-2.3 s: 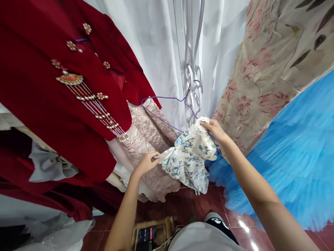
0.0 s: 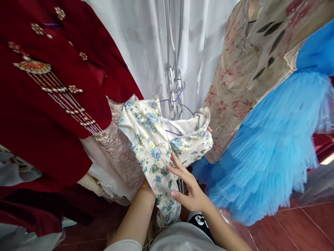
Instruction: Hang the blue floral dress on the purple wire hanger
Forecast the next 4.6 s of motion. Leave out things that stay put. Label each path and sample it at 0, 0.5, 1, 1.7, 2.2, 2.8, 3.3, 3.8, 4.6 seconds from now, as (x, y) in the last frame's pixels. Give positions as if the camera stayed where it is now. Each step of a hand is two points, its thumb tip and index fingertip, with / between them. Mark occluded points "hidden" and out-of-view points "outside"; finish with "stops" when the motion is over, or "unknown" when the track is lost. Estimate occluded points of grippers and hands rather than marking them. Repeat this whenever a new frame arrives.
white dress with blue flowers: hidden (176, 146) (179, 139) (182, 142) (177, 142) (176, 145) (176, 141) (178, 142) (198, 178)
right hand: (170, 198)/(167, 167) (183, 155)/(184, 153) (178, 141)/(181, 142) (184, 156)/(185, 162) (178, 131)/(179, 138) (178, 122)/(178, 129) (177, 145)/(180, 152) (177, 154)/(177, 155) (214, 154)/(210, 154)

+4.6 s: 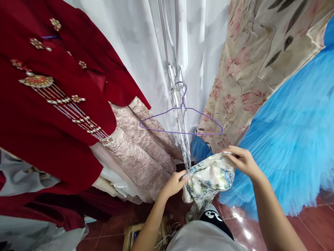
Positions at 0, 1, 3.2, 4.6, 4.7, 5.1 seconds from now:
white dress with blue flowers: (208, 179) (179, 136) (184, 143) (184, 139) (184, 139) (189, 141)
left hand: (190, 178)/(192, 181) (137, 105)/(143, 98) (160, 162)/(163, 163) (187, 154)/(184, 151) (189, 157)/(186, 152) (189, 160)/(189, 162)
right hand: (224, 154)/(219, 154) (193, 113)/(192, 116) (206, 171)/(201, 172) (184, 153)/(186, 161) (185, 154)/(187, 162) (188, 159)/(189, 166)

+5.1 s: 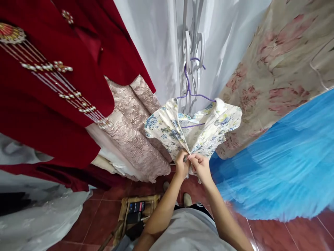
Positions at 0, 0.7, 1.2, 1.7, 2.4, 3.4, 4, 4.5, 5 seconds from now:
white dress with blue flowers: (192, 136) (189, 135) (193, 143) (185, 137) (204, 188) (183, 140) (179, 133) (186, 131) (184, 129)
purple wire hanger: (190, 102) (190, 102) (190, 102) (190, 102) (190, 102) (190, 102) (190, 102) (177, 95) (177, 95)
left hand: (189, 156)/(189, 158) (188, 159)/(188, 158) (188, 107)/(188, 110) (123, 111)/(127, 120) (199, 176)/(201, 175) (132, 131)/(135, 125) (141, 95)/(143, 93) (137, 106)/(144, 104) (130, 108)/(138, 95)
right hand: (188, 156)/(189, 163) (191, 111)/(192, 120) (189, 120)/(189, 127) (185, 155)/(184, 158) (213, 171)/(212, 173) (194, 113)/(201, 115) (205, 110)/(207, 115) (204, 110)/(209, 116) (201, 109)/(205, 115)

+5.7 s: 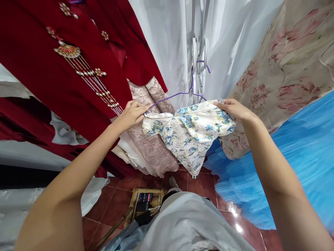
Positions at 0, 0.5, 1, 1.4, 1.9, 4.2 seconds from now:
purple wire hanger: (183, 98) (188, 102) (202, 97) stops
left hand: (144, 115)/(153, 105) (147, 123)/(154, 108) (139, 123)/(145, 111) (144, 113)/(150, 99) (149, 109)/(156, 100) (176, 143)/(183, 142)
right hand: (211, 104)/(214, 111) (214, 103)/(217, 110) (210, 105)/(214, 113) (208, 105)/(213, 112) (210, 104)/(217, 113) (200, 155)/(199, 153)

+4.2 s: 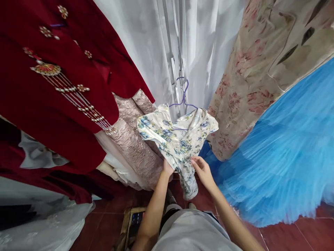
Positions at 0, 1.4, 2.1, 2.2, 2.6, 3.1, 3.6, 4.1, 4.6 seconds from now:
white dress with blue flowers: (181, 143) (184, 140) (183, 142) (183, 140) (183, 140) (182, 138) (181, 175) (205, 175) (195, 159)
left hand: (167, 152)/(175, 149) (190, 159)/(190, 163) (181, 111)/(182, 114) (176, 102)/(178, 107) (179, 115)/(179, 118) (136, 115)/(137, 118) (182, 156)/(183, 156) (172, 164)/(173, 165) (164, 146)/(164, 149)
right hand: (191, 161)/(190, 159) (183, 131)/(186, 140) (182, 118)/(184, 123) (181, 122)/(184, 127) (181, 119)/(182, 123) (181, 149)/(182, 153) (181, 165)/(180, 162) (230, 156)/(229, 154) (227, 150)/(228, 149)

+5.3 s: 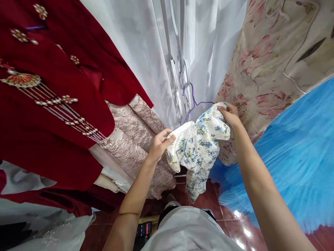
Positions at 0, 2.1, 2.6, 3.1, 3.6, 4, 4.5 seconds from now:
white dress with blue flowers: (199, 146) (188, 151) (183, 141) (186, 144) (188, 148) (190, 151) (181, 141)
right hand: (218, 107)/(217, 107) (196, 167)/(199, 162) (188, 153)/(190, 154) (189, 165)/(191, 170) (186, 121)/(184, 127) (185, 129)/(187, 134) (181, 163)/(182, 167)

